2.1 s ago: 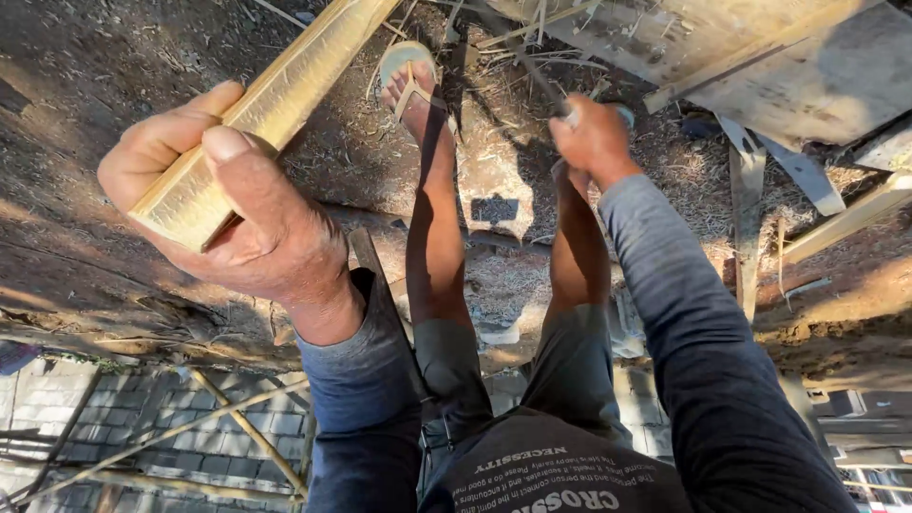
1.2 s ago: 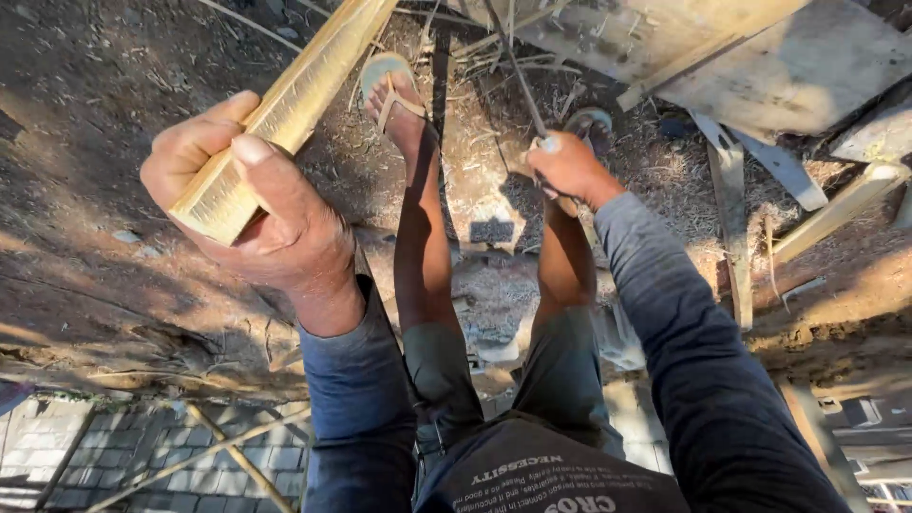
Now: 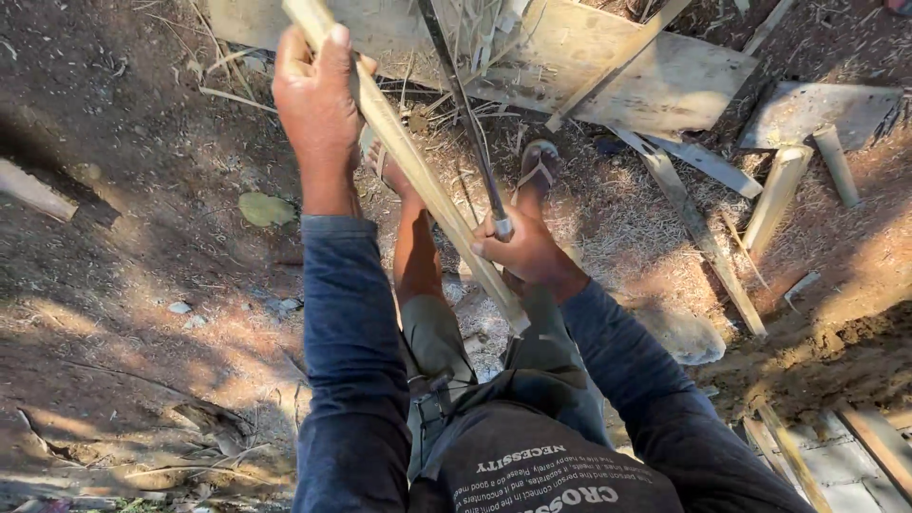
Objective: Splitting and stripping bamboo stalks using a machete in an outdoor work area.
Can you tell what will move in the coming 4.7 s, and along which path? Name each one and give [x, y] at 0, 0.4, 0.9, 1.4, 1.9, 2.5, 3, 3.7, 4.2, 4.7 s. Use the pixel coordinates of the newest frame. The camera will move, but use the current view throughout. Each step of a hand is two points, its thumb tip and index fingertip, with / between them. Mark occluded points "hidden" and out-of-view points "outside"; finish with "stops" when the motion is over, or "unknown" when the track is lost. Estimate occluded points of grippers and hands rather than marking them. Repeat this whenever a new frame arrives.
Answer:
machete: [465, 114] [463, 92] [444, 88] [385, 129] [392, 110] [421, 109] [395, 105] [458, 97] [461, 117] [466, 108]
split bamboo strip: [406, 157] [419, 165] [349, 119] [347, 117] [333, 109] [338, 121] [309, 88] [318, 69] [299, 86] [334, 132]
left hand: [329, 29]/[330, 27] [400, 260]/[395, 228] [312, 192]/[298, 170] [296, 193]/[302, 176] [291, 191]/[293, 173] [280, 196]/[282, 176] [236, 145]/[253, 134] [244, 130]/[256, 124] [230, 145]/[247, 137] [275, 218]/[278, 202]
right hand: [477, 241]/[485, 230] [428, 170]/[438, 169] [436, 148]/[448, 146] [464, 172]/[475, 162] [457, 162]/[467, 153] [474, 134]/[485, 126] [458, 143]/[469, 142] [486, 136]/[492, 124] [510, 164]/[521, 163] [518, 177]/[531, 177]

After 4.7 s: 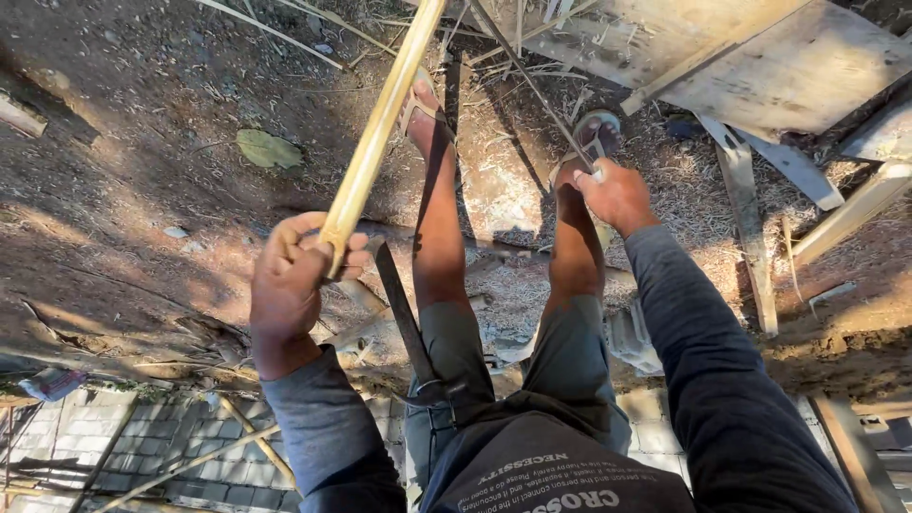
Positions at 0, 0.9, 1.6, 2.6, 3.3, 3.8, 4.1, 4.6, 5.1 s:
machete: [530, 83] [754, 155] outside [699, 256] [716, 232] [847, 305] [858, 334] outside [686, 300]
split bamboo strip: [382, 125] [597, 343] [689, 377] [751, 378] [729, 360] [704, 341] [717, 376] [655, 322] [693, 349]
left hand: [309, 228]/[312, 204] [548, 410]/[551, 356] [573, 475]/[579, 435] [637, 446]/[617, 456] [606, 452]/[583, 420] [669, 408]/[671, 398] [686, 471]/[660, 445] [610, 393]/[578, 383] [630, 415]/[595, 396]
right hand: [578, 174]/[592, 174] [750, 257]/[770, 258] [862, 309]/[836, 315] [764, 378]/[771, 370] [766, 360]/[767, 350] [716, 386]/[705, 375] [713, 416]/[721, 392] [799, 413]/[786, 401] [753, 408]/[764, 391]

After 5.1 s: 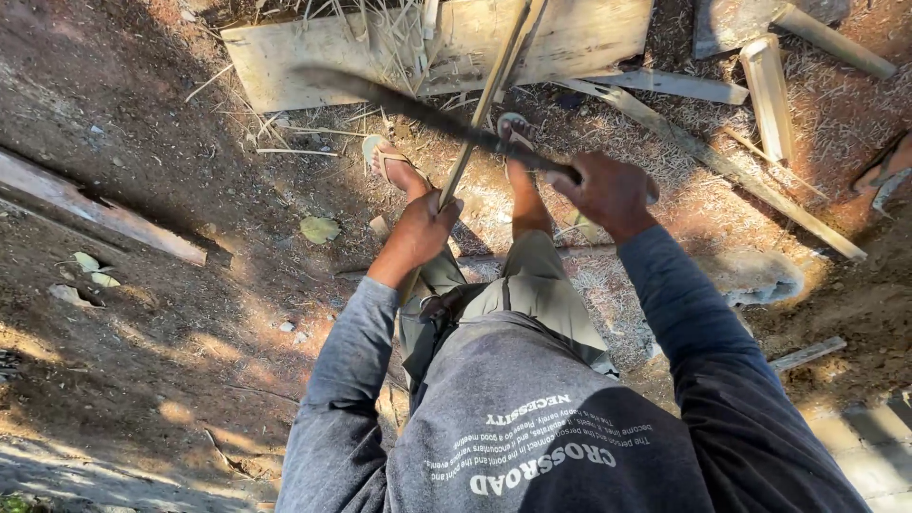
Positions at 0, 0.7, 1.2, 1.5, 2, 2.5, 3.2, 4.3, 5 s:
machete: [442, 123] [567, 63] [400, 192] [600, 50] [492, 70] [341, 97] [322, 126] [367, 111] [479, 48]
split bamboo strip: [467, 150] [444, 187] [442, 173] [464, 214] [451, 163] [336, 138] [349, 105] [362, 108] [371, 77]
left hand: [457, 207]/[448, 215] [437, 234]/[447, 231] [425, 213]/[453, 224] [432, 255]/[457, 273] [429, 226]/[429, 211] [314, 140]/[323, 129] [314, 145]/[333, 122] [334, 145]/[333, 132] [332, 132]/[336, 122]
right hand: [549, 180]/[579, 179] [605, 131]/[615, 145] [528, 218]/[561, 208] [592, 102]/[614, 120] [466, 115]/[467, 104] [346, 145]/[350, 129] [361, 145]/[379, 152] [403, 143]/[416, 145] [518, 143]/[524, 158]

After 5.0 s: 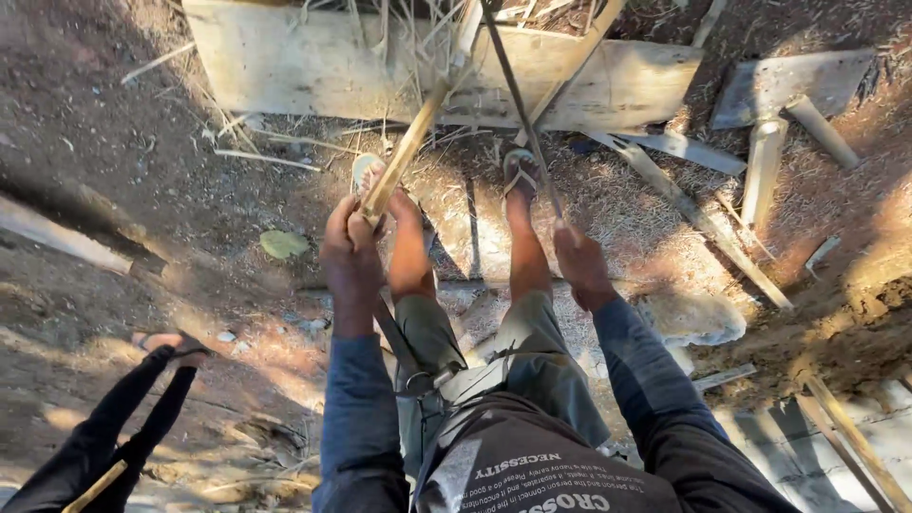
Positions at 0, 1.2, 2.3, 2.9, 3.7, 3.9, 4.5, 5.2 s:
machete: [522, 111] [548, 162] [459, 143] [457, 118] [466, 131] [472, 121] [471, 124] [397, 119]
split bamboo strip: hidden hidden [425, 226] [495, 112] [270, 210] [308, 194] [324, 146] [324, 138]
left hand: [354, 218]/[354, 198] [490, 56]/[474, 59] [344, 212]/[355, 187] [484, 150]/[468, 157] [348, 153]/[334, 138] [325, 153]/[312, 144] [312, 171]/[302, 151] [305, 155]/[312, 159]
right hand: [559, 230]/[556, 238] [566, 239]/[561, 261] [512, 266]/[510, 263] [489, 195]/[502, 169] [482, 203]/[487, 195] [480, 190]/[486, 180] [481, 189]/[489, 180] [411, 135]/[431, 149]

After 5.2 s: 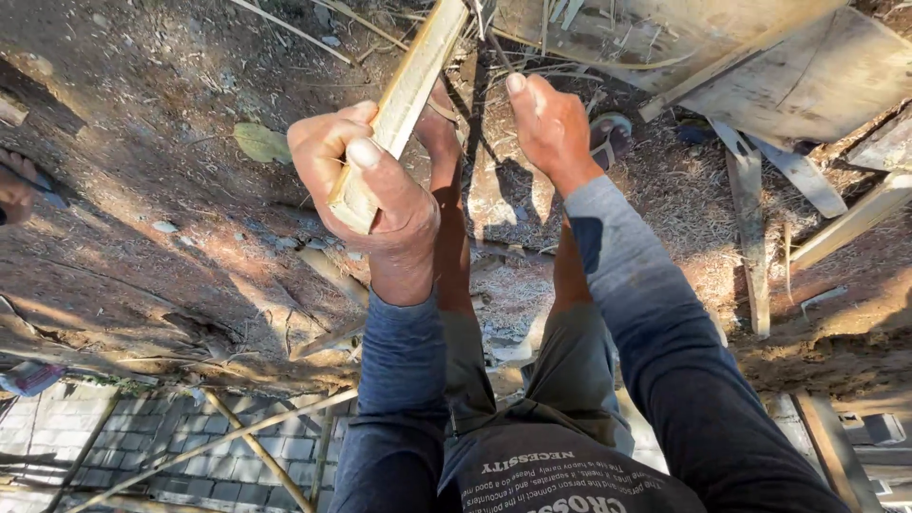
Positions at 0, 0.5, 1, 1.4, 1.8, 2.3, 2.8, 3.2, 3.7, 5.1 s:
machete: [494, 43] [351, 76] [497, 26] [480, 51] [481, 44] [415, 55] [455, 63] [530, 58] [569, 59] [521, 197]
split bamboo strip: [406, 103] [365, 91] [385, 91] [366, 92] [368, 94] [375, 87] [358, 78] [357, 111] [356, 91] [463, 227]
left hand: [363, 140]/[364, 131] [297, 125]/[313, 120] [338, 137]/[343, 135] [298, 117]/[305, 106] [295, 115]/[306, 109] [300, 125]/[304, 114] [307, 115]/[300, 104] [293, 140]/[292, 118] [303, 132]/[294, 116] unknown
right hand: [512, 85]/[527, 112] [493, 143]/[513, 147] [510, 77]/[523, 99] [514, 103]/[525, 121] [517, 93]/[533, 115] [511, 118]/[530, 129] [508, 120]/[526, 138] [532, 92]/[551, 120] [555, 91]/[566, 104] [521, 324]/[520, 289]

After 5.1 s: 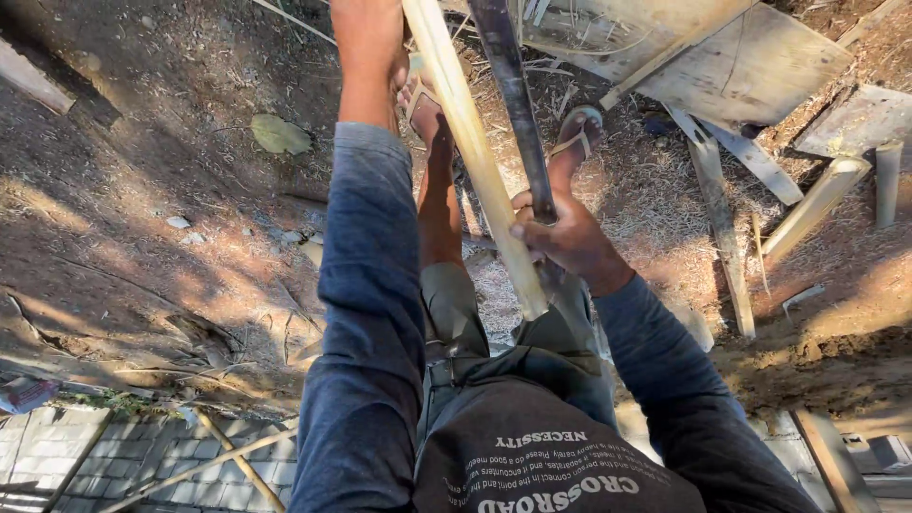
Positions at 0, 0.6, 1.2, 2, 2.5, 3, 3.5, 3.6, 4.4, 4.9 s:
machete: [516, 107] [500, 43] [431, 50] [446, 53] [371, 85] [425, 75] [505, 74] [506, 71] [517, 67] [607, 97]
split bamboo strip: [467, 135] [403, 56] [337, 48] [340, 40] [340, 33] [324, 23] [317, 23] [345, 34] [396, 88] [417, 141]
right hand: [515, 222]/[515, 201] [480, 112]/[484, 114] [460, 103]/[482, 105] [476, 95]/[494, 111] [480, 107]/[502, 122] [498, 101]/[518, 123] [523, 112]/[540, 133] [537, 94]/[547, 125] [576, 165]/[578, 191] [654, 286]/[647, 285]

